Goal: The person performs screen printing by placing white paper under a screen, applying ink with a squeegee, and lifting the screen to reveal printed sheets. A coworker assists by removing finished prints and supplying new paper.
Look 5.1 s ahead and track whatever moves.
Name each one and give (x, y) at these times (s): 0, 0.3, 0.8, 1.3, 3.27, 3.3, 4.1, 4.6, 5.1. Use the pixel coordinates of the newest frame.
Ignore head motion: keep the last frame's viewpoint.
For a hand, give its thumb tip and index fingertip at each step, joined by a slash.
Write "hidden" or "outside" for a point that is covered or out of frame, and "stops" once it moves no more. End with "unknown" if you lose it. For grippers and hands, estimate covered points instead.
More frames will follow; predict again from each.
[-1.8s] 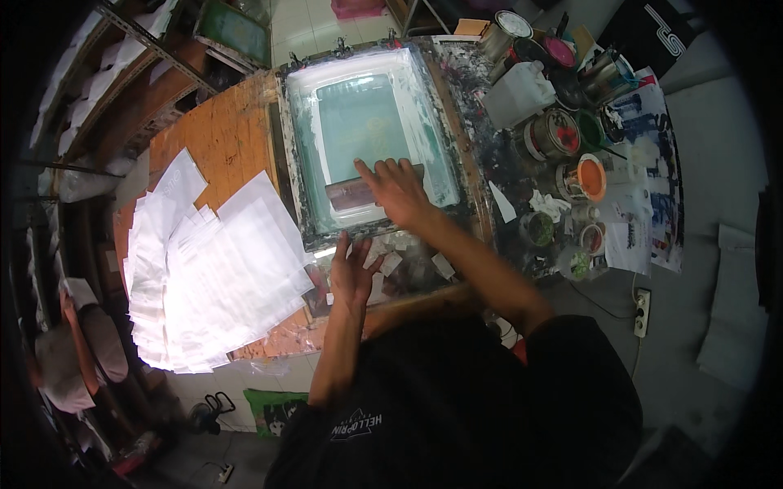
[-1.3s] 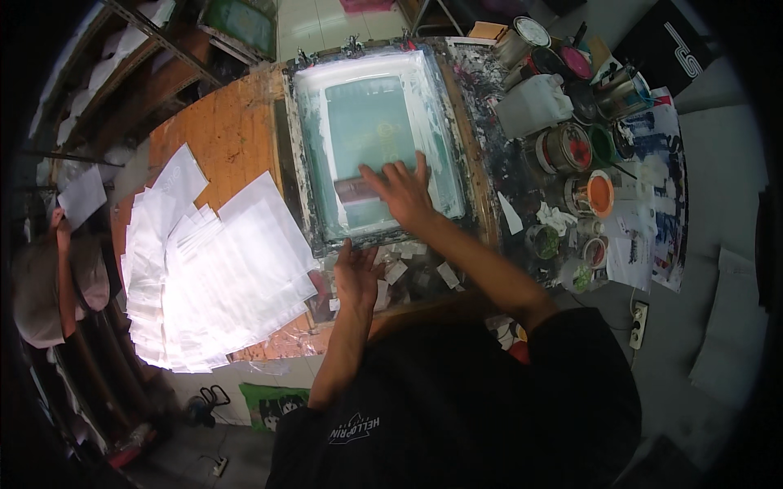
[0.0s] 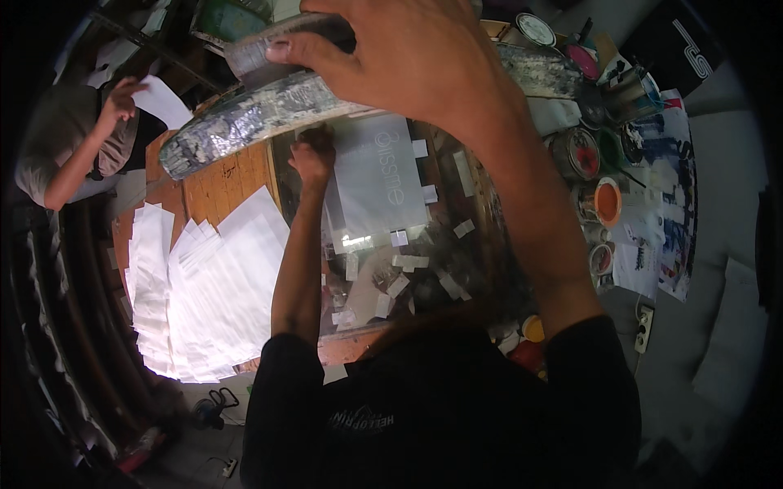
screen printing frame: (355, 86) (335, 40) (340, 36) (342, 45) (335, 59) (334, 55) (375, 158) stops
squeegee: (300, 43) (301, 9) outside outside (272, 20) (275, 18) (357, 89) (382, 203) (380, 225)
white sheet: (373, 175) (382, 175) (279, 415) outside hidden hidden hidden hidden hidden
left hand: (321, 132)/(317, 130) (344, 156)/(344, 153) (249, 398)/(248, 373) (283, 482)/(279, 458) (400, 228)/(387, 203) (397, 229)/(384, 205) (350, 264)/(361, 259) (349, 264)/(361, 260) (331, 270)/(340, 260)
right hand: (292, 41)/(320, 15) outside outside outside outside/(349, 19) (317, 12)/(344, 28) (365, 94)/(352, 88) (394, 214)/(373, 199) (367, 237)/(369, 211)

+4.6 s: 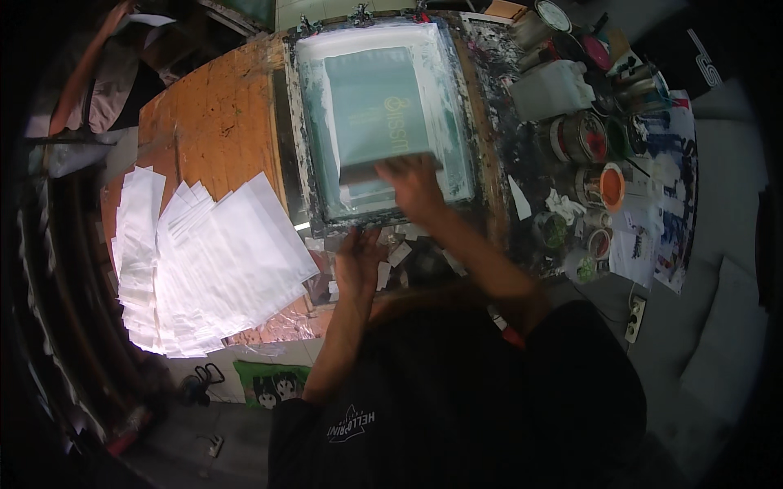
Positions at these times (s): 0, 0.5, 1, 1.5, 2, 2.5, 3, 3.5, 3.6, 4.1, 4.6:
screen printing frame: (382, 125) (396, 118) (372, 30) outside (358, 6) (335, 7) (391, 121) (384, 119) (384, 119) (384, 119) (389, 59)
squeegee: (389, 167) (396, 183) outside outside outside outside (393, 177) (388, 165) (379, 128) (388, 152) (349, 16)
white sheet: hidden hidden (396, 128) (181, 162) (181, 162) hidden hidden hidden hidden hidden hidden
white sheet: hidden hidden hidden (255, 242) (412, 129) hidden hidden hidden hidden hidden (396, 145)
left hand: (350, 229)/(362, 226) (337, 231)/(347, 221) (344, 95)/(335, 91) (223, 241)/(199, 242) (411, 162)/(397, 137) unknown
right hand: (400, 180)/(380, 163) (381, 194)/(385, 167) outside outside outside outside (385, 178)/(380, 149) (393, 166)/(371, 144) (385, 132)/(364, 108) (397, 158)/(372, 134) (335, 40)/outside

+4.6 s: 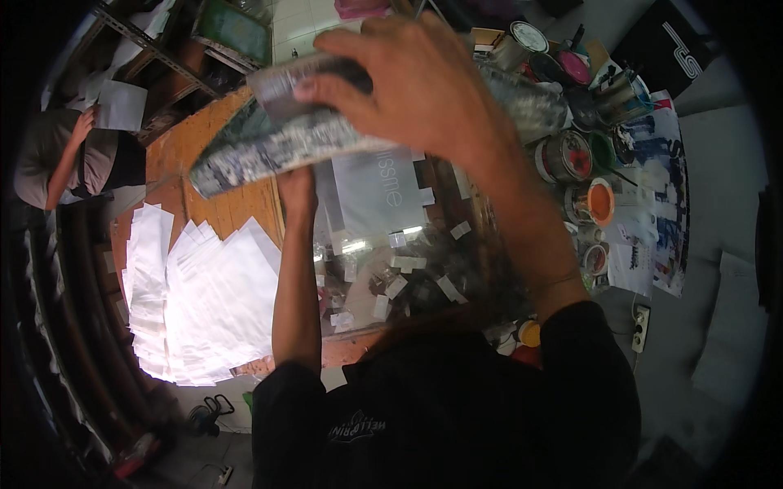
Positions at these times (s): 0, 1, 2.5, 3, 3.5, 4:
screen printing frame: (361, 116) (346, 66) (375, 161) (375, 161) (392, 131) (339, 69)
squeegee: (324, 79) hidden (369, 110) (391, 236) (356, 145) (269, 40)
white sheet: (377, 189) (195, 244) hidden hidden hidden hidden
white sheet: hidden (347, 187) hidden hidden (397, 218) (348, 173)
left hand: (304, 156)/(299, 141) (374, 212)/(357, 190) (348, 270)/(358, 263) (349, 265)/(358, 257) (299, 195)/(302, 173) (279, 172)/(276, 170)
right hand: (314, 104)/(330, 56) (303, 24)/outside (374, 115)/(362, 108) (400, 245)/(379, 230) (337, 154)/(366, 118) (288, 31)/(351, 41)

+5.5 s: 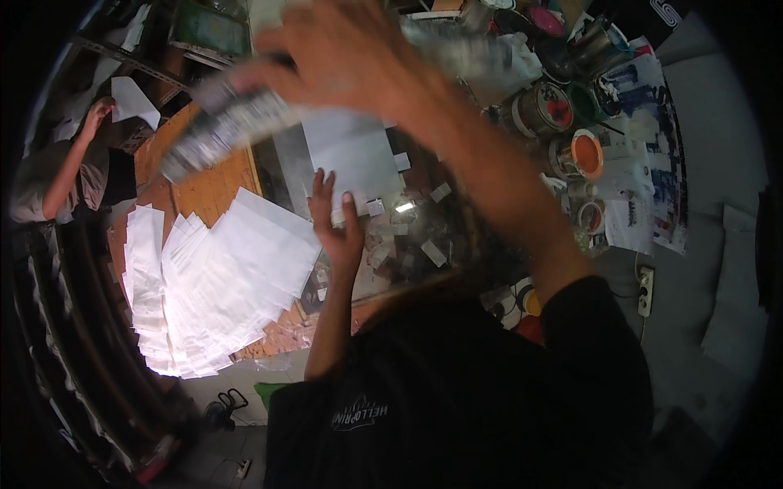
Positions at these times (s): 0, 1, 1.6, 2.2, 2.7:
screen printing frame: (324, 86) (343, 134) (335, 120) (290, 54) (264, 48)
squeegee: (251, 79) (332, 97) (342, 168) (232, 29) hidden
white sheet: (351, 156) hidden hidden (313, 120) (139, 238)
left hand: (350, 200)/(330, 177) (325, 239)/(336, 231) (300, 237)/(308, 229) (288, 133)/(287, 129) (328, 203)/(301, 188)
right hand: (260, 84)/(267, 67) (338, 100)/(317, 82) (328, 191)/(309, 147) (233, 19)/outside (232, 3)/outside

